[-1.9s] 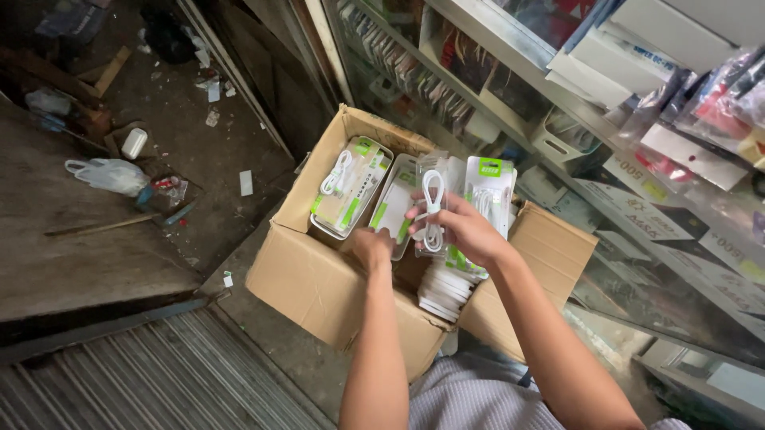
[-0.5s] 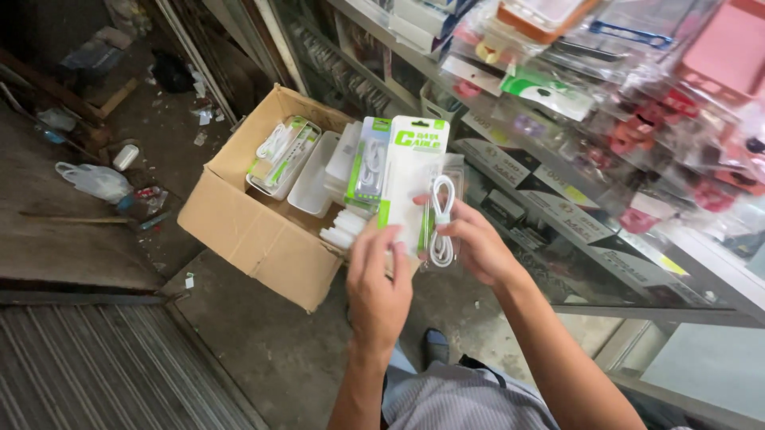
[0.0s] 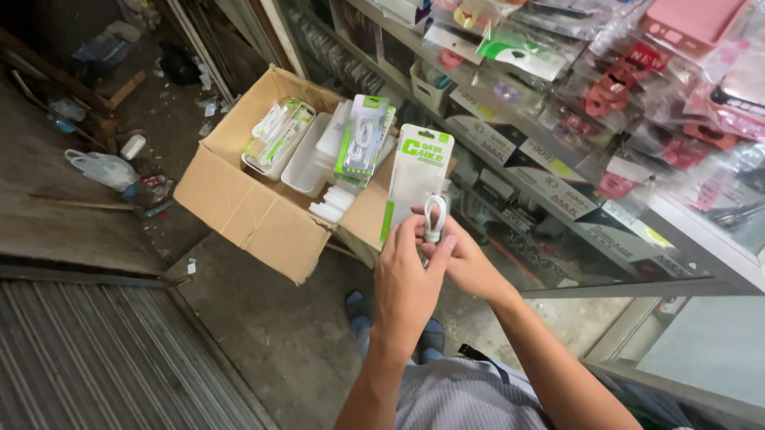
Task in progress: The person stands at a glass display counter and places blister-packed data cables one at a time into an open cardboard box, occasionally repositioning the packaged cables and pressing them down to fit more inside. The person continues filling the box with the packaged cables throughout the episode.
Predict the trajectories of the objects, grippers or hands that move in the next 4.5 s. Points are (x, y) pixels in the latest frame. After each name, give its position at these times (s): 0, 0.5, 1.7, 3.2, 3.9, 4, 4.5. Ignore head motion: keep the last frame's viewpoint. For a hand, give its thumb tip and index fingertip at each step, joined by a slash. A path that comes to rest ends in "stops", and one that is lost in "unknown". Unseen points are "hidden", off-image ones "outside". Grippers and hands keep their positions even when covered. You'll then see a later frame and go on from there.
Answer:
white coiled cable in clear blister: (434, 220) (414, 234) (350, 190) (343, 182) (357, 198) stops
white and green data cable card: (415, 182) (411, 199) (395, 247) (386, 256) (387, 257) (387, 256) (393, 253)
left hand: (450, 241)/(425, 219) (414, 245)/(409, 224) (343, 191)/(333, 171) (340, 185)/(333, 158) (352, 199)/(348, 175) (353, 200)/(350, 174) (359, 203)/(335, 149)
right hand: (424, 247)/(415, 210) (413, 273)/(408, 222) (426, 210)/(364, 222) (408, 217)/(356, 237) (407, 216)/(355, 236) (407, 216)/(355, 235) (413, 213)/(362, 235)

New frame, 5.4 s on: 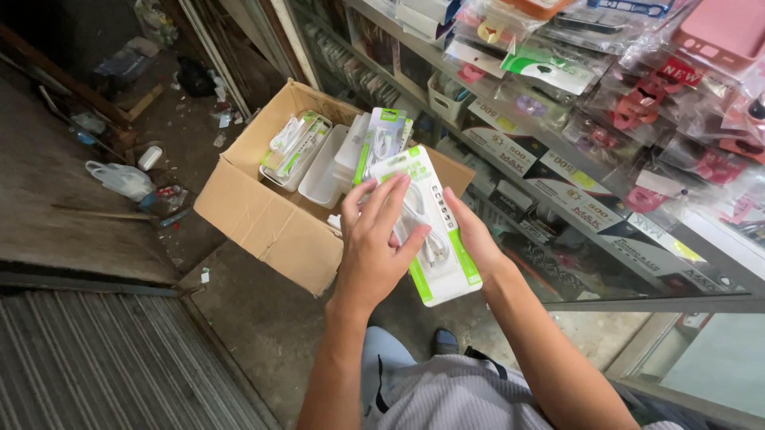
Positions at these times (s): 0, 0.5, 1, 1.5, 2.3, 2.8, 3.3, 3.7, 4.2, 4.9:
white coiled cable in clear blister: (418, 223) (423, 231) (433, 255) (435, 263) (433, 258) (412, 233) (376, 198) (377, 154) (387, 132) (385, 139)
white and green data cable card: (427, 227) (423, 220) (428, 240) (430, 251) (430, 249) (406, 222) (377, 188) (378, 149) (388, 128) (386, 136)
left hand: (427, 229)/(405, 179) (428, 240)/(409, 187) (396, 216)/(374, 176) (408, 208)/(391, 189) (416, 209)/(391, 176) (375, 198)/(366, 154) (331, 156)/(335, 144) (359, 167)/(359, 150) (375, 152)/(366, 132) (367, 156)/(362, 141)
right hand: (448, 192)/(412, 200) (447, 185)/(409, 188) (430, 242)/(399, 232) (428, 256)/(404, 243) (422, 253)/(399, 244) (403, 222)/(381, 217) (376, 174)/(367, 176) (377, 153)/(397, 138) stops

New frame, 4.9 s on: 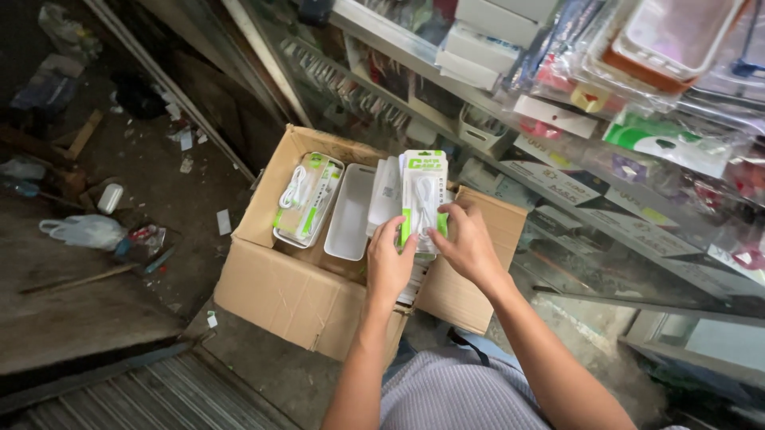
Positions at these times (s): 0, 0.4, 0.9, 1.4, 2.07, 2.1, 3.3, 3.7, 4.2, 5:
white coiled cable in clear blister: (424, 205) (410, 223) (410, 223) (410, 216) (410, 185) (408, 180) (420, 13) (430, 17) (445, 0) outside
white and green data cable card: (424, 201) (410, 216) (410, 216) (410, 211) (410, 179) (408, 175) (419, 13) (430, 17) outside outside
bluish green packaged cable: hidden hidden hidden hidden hidden hidden hidden (416, 69) (421, 53) (399, 39)
left hand: (415, 235)/(403, 216) (334, 236)/(339, 229) (316, 246)/(320, 243) (400, 229)/(382, 217) (411, 219)/(385, 189) (409, 217)/(382, 186) (407, 43)/(379, 20) (389, 67)/(382, 58) (407, 58)/(399, 46) (373, 118)/(363, 106)
right hand: (431, 231)/(442, 208) (343, 248)/(343, 230) (311, 245)/(312, 231) (406, 220)/(437, 182) (410, 195)/(430, 175) (410, 193)/(430, 172) (411, 62)/(432, 44) (420, 73)/(441, 53) (435, 69)/(435, 69) (394, 112)/(393, 107)

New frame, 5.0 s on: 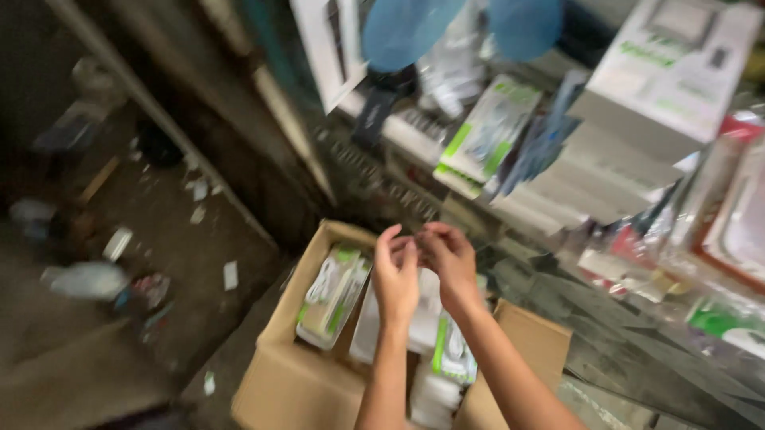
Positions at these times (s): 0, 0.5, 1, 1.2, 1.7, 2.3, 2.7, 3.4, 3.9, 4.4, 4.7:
white coiled cable in clear blister: (323, 281) (323, 281) (323, 281) (323, 281) (310, 276) (323, 292) (352, 308) (348, 306) (348, 304) (389, 336) (421, 365)
silver and green packaging card: hidden hidden hidden hidden hidden hidden (327, 288) (326, 269) (323, 281) (339, 327) (396, 362)
empty clear plastic blister tray: hidden hidden hidden hidden hidden hidden hidden hidden hidden (354, 241) (414, 268)
left hand: (410, 244)/(399, 228) (343, 316)/(333, 306) (331, 303)/(337, 302) (342, 309)/(342, 305) (313, 288)/(323, 295) (332, 310)/(338, 313) (367, 330)/(375, 334) (320, 295)/(317, 294) (303, 305)/(298, 306) (329, 352)/(327, 350) (382, 389)/(380, 386)
right hand: (430, 235)/(429, 227) (347, 293)/(346, 289) (338, 287)/(337, 287) (343, 289)/(348, 282) (339, 299)/(340, 294) (351, 299)/(349, 302) (374, 305)/(368, 300) (368, 300)/(367, 301) (369, 297)/(366, 297) (412, 323)/(406, 323) (436, 340)/(429, 335)

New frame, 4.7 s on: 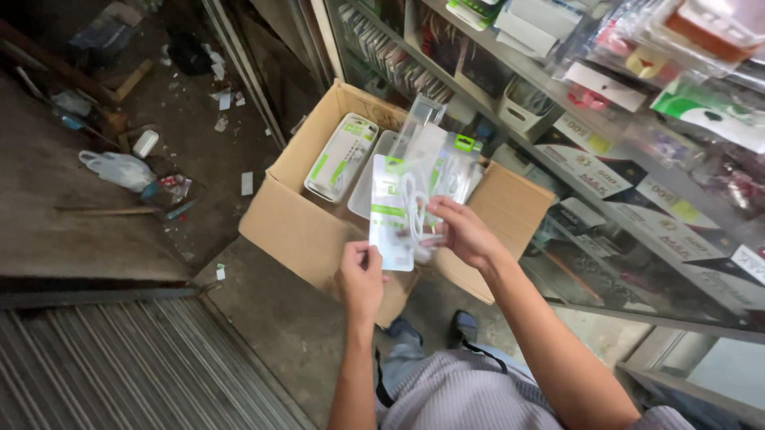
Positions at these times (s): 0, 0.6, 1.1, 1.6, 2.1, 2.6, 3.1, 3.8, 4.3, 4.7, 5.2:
white coiled cable in clear blister: (415, 213) (470, 265) (498, 307) (487, 290) (479, 244) (475, 226) (480, 219) (508, 242) (537, 274) (536, 307) (521, 308)
silver and green packaging card: (391, 213) (473, 243) (499, 298) (486, 281) (479, 231) (473, 213) (480, 211) (513, 232) (547, 259) (546, 293) (523, 299)
empty clear plastic blister tray: (418, 129) (468, 158) (437, 218) (420, 220) (384, 198) (427, 164) (420, 166) hidden hidden hidden hidden
left hand: (376, 249)/(373, 248) (447, 277)/(436, 266) (450, 250)/(439, 246) (435, 246)/(429, 246) (393, 228)/(389, 228) (422, 199)/(419, 199) (419, 200)/(416, 199) (474, 240)/(472, 228) (502, 266)/(489, 249) (506, 270)/(503, 257) (478, 276)/(474, 271)
right hand: (434, 207)/(428, 205) (481, 252)/(471, 257) (507, 293)/(499, 299) (494, 281)/(490, 287) (495, 236)/(488, 240) (488, 221)/(482, 226) (495, 215)/(486, 221) (529, 238)/(516, 241) (550, 268)/(536, 267) (543, 294)/(534, 293) (523, 293)/(518, 298)

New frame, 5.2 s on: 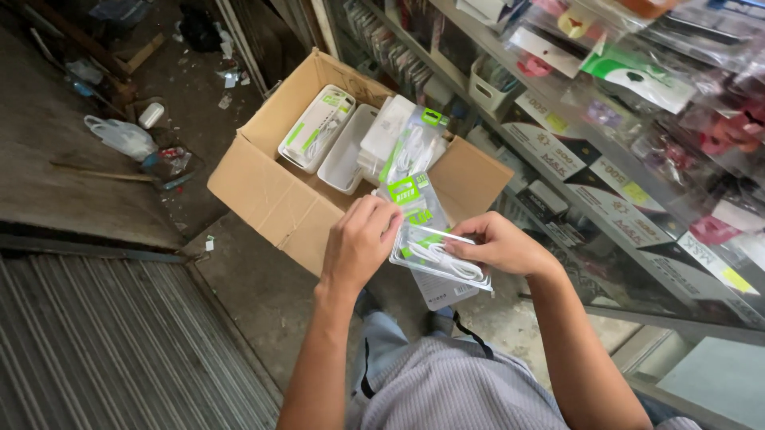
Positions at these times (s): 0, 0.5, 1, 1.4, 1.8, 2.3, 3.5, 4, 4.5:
white coiled cable in clear blister: (442, 259) (428, 250) (434, 241) (451, 218) (453, 212) (441, 209) (394, 239) (423, 226) (430, 234)
silver and green packaging card: (432, 239) (412, 235) (414, 231) (427, 213) (432, 207) (409, 205) (469, 231) (467, 249) (473, 262)
left hand: (399, 219)/(394, 212) (375, 208)/(368, 204) (336, 183)/(334, 183) (356, 180)/(351, 180) (369, 184)/(366, 183) (373, 180)/(374, 173) (413, 230)/(412, 220) (449, 230)/(411, 230) (412, 229)/(421, 237)
right hand: (448, 247)/(447, 254) (431, 241)/(428, 246) (437, 232)/(433, 237) (451, 206)/(443, 214) (456, 202)/(447, 211) (439, 202)/(427, 210) (491, 253)/(462, 211) (459, 312)/(450, 233) (487, 336)/(449, 245)

